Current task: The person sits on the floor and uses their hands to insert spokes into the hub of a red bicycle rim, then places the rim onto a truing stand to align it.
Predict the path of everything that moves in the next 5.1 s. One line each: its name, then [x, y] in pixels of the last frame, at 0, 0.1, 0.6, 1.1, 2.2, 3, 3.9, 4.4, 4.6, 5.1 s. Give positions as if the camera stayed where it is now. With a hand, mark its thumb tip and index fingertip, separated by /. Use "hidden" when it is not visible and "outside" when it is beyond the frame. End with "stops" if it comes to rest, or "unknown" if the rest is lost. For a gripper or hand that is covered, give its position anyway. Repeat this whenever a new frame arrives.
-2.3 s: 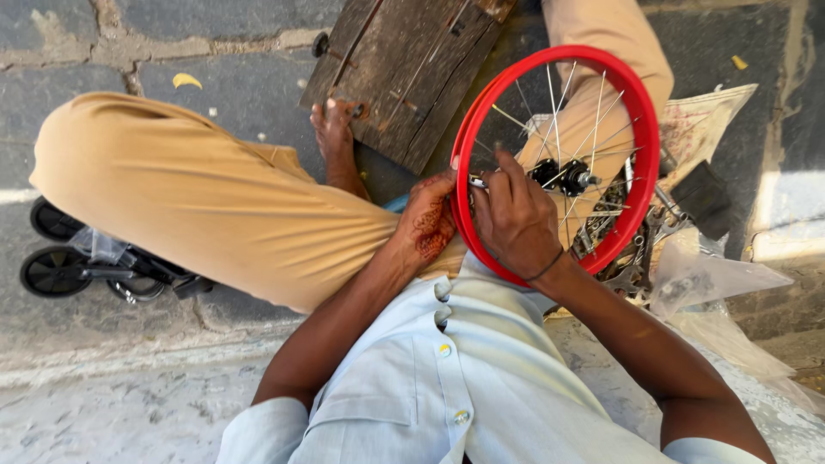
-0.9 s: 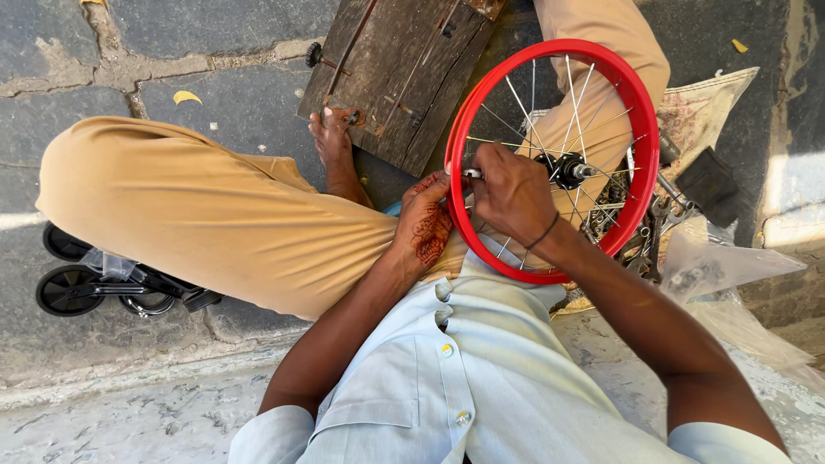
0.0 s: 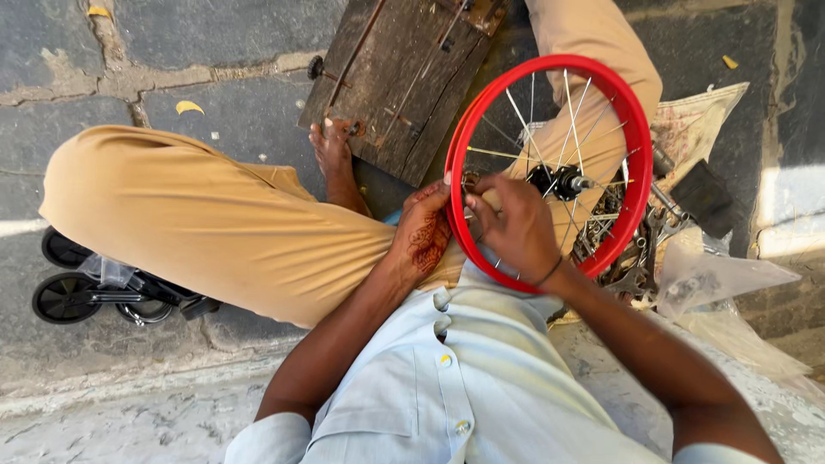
round metal spoke wrench: [472, 182] [475, 179] [471, 204] [474, 175] [467, 172] [476, 173] [466, 180] [469, 180] [465, 183] [498, 190]
left hand: [448, 175]/[461, 181] [449, 181]/[459, 183] [440, 170]/[447, 183] [441, 168]/[459, 168] [428, 150]/[452, 159] [446, 183]/[456, 179] [447, 179]/[457, 173] [451, 184]/[461, 175] [447, 178]/[454, 171] [449, 169]/[452, 174]
right hand: [469, 200]/[479, 185] [472, 196]/[483, 166] [470, 215]/[475, 205] [473, 188]/[480, 160] [486, 179]/[478, 160] [469, 191]/[473, 168] [469, 196]/[474, 187] [466, 193]/[475, 171] [462, 193]/[469, 180] [490, 200]/[507, 179]

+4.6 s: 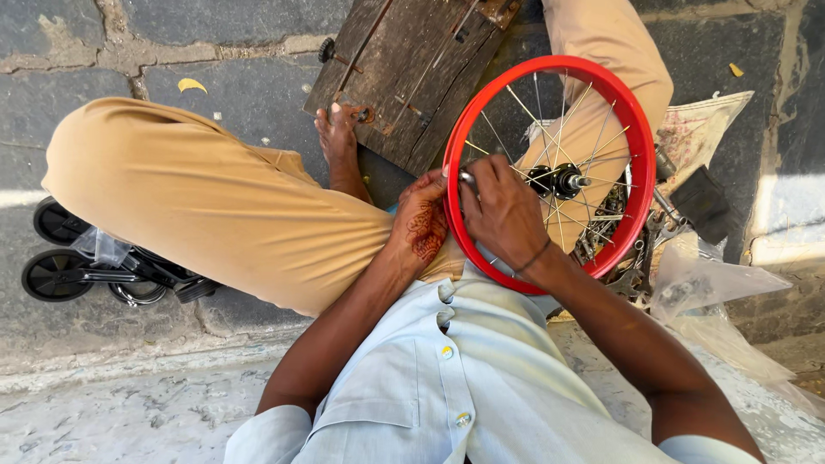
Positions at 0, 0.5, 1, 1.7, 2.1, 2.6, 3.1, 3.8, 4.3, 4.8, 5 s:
round metal spoke wrench: [468, 177] [503, 183] [483, 177] [475, 175] [475, 175] [484, 184] [473, 171] [477, 170] [487, 167] [478, 170] [475, 168]
left hand: [447, 172]/[454, 166] [450, 163]/[452, 168] [450, 168]/[466, 171] [452, 170]/[473, 170] [453, 172]/[467, 171] [444, 134]/[463, 150] [442, 166]/[455, 171] [438, 149]/[467, 162] [449, 163]/[455, 173] [456, 168]/[469, 172] [452, 164]/[466, 162]
right hand: [464, 186]/[472, 174] [494, 193]/[512, 173] [471, 193]/[471, 171] [477, 199]/[484, 185] [474, 192]/[484, 166] [478, 185]/[489, 182] [472, 183]/[475, 156] [471, 187]/[479, 175] [485, 179]/[494, 154] [480, 182]/[486, 158] [475, 191]/[480, 176]

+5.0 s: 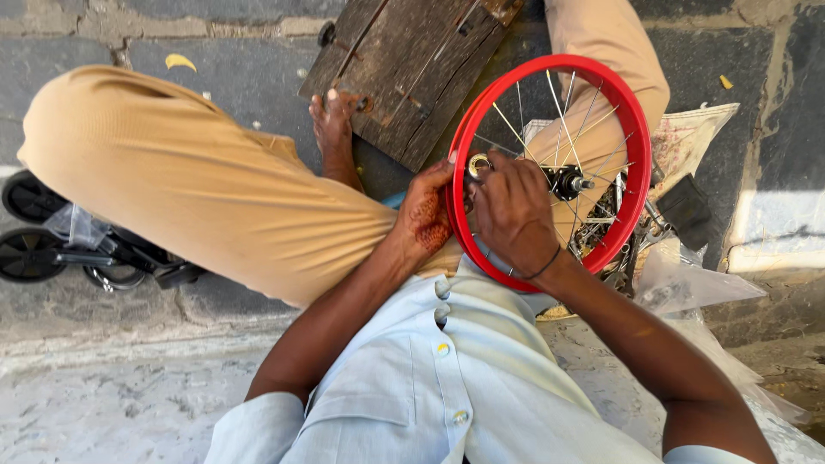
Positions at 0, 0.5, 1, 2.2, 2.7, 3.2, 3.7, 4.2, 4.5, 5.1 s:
round metal spoke wrench: [480, 166] [474, 169] [490, 176] [467, 173] [486, 184] [475, 185] [472, 189] [472, 181] [482, 184] [476, 178]
left hand: [454, 160]/[469, 159] [445, 122]/[466, 148] [441, 168]/[452, 163] [445, 178]/[454, 172] [463, 149]/[463, 157] [441, 176]/[453, 177] [447, 176]/[459, 176] [448, 182]/[468, 176] [450, 174]/[469, 174] [439, 171]/[451, 173]
right hand: [478, 189]/[484, 174] [486, 178]/[485, 168] [476, 189]/[490, 177] [467, 186]/[474, 165] [482, 188]/[491, 179] [477, 205]/[489, 174] [481, 201]/[486, 187] [471, 203]/[483, 184] [473, 205]/[484, 186] [477, 183]/[479, 173]

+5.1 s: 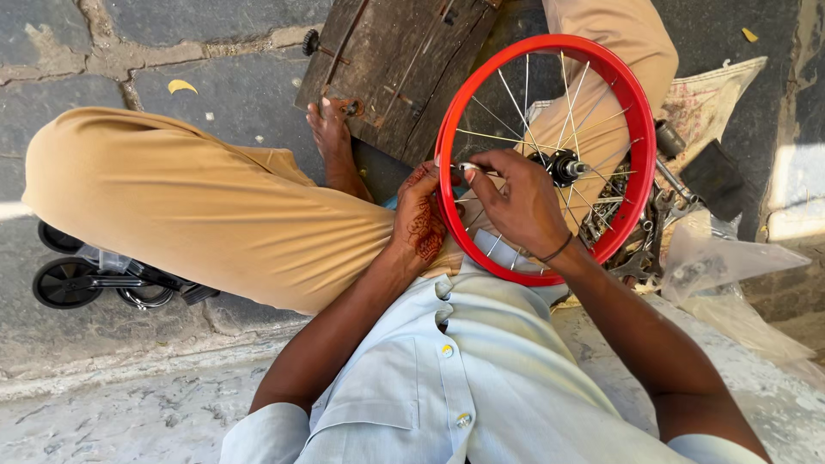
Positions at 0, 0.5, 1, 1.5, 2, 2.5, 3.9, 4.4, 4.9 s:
red spoked bicycle wheel: [547, 160] [546, 163] [553, 168] [547, 169] [549, 170] [550, 171] [572, 157] outside outside
round metal spoke wrench: [470, 169] [467, 168] [474, 172] [487, 170] [474, 172] [478, 174] [758, 140] outside outside
left hand: [435, 165]/[447, 167] [439, 165]/[452, 163] [440, 169]/[456, 177] [446, 144]/[453, 150] [445, 165]/[457, 168] [452, 163]/[468, 163] [509, 204]/[532, 170] outside outside
right hand: [471, 175]/[474, 163] [476, 185]/[470, 161] [469, 184]/[472, 157] [476, 180]/[488, 170] [471, 200]/[471, 162] [469, 198]/[478, 179] [818, 164]/[739, 180] outside outside

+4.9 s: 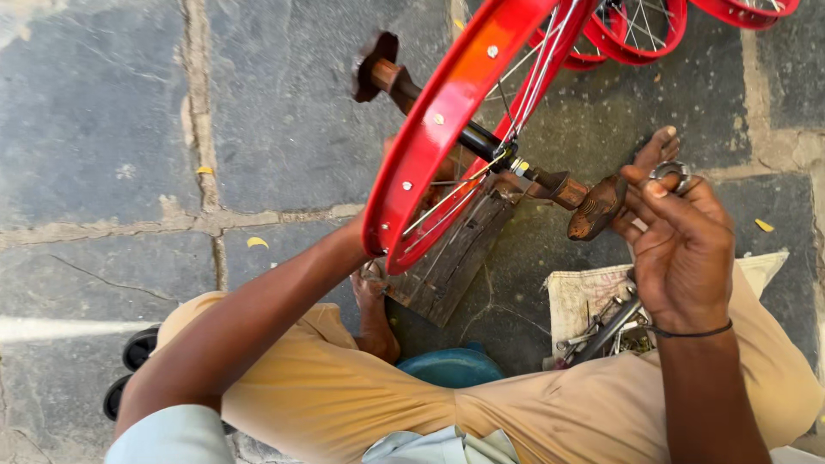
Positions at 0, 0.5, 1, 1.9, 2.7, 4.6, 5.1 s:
red spoked bicycle wheel: [474, 122] [460, 138] [452, 138] [448, 137] [442, 128] [449, 132] [449, 132]
round metal spoke wrench: [668, 177] [645, 187] [645, 190] [634, 196] [644, 189] [641, 192] [639, 167]
rusty truing stand screw knob: [597, 208] [589, 207] [583, 214] [566, 214] [567, 211] [575, 203] [573, 218]
rusty truing stand screw knob: [375, 67] [375, 67] [375, 67] [375, 67] [375, 67] [375, 67] [357, 87]
left hand: [446, 170]/[456, 173] [454, 192]/[458, 181] [452, 182]/[447, 168] [447, 157]/[447, 153] [452, 156]/[453, 147] unknown
right hand: [661, 187]/[668, 182] [623, 220]/[642, 192] [614, 237]/[641, 199] [562, 248]/[623, 202] [622, 215]/[638, 196] [617, 191]/[612, 184] [612, 137]/[600, 161]

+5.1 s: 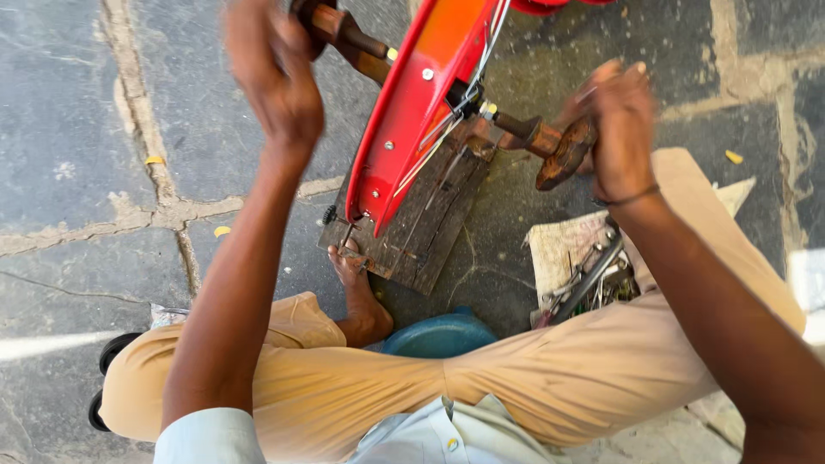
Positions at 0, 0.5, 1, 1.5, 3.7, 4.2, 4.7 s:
round metal spoke wrench: [634, 89] [632, 56] [588, 96] [585, 28] [577, 69] [551, 114] [610, 40]
rusty truing stand screw knob: [566, 153] [557, 144] [549, 144] [560, 141] [556, 126] [550, 129] [557, 123]
left hand: [281, 3]/outside outside outside/[303, 7] outside/[313, 6] unknown
right hand: [603, 58]/[590, 88] [604, 49]/[584, 59] [606, 76]/[599, 61] [593, 11]/[575, 18] [585, 75]/[578, 91] [540, 119]/[551, 110] [622, 49]/[599, 58]

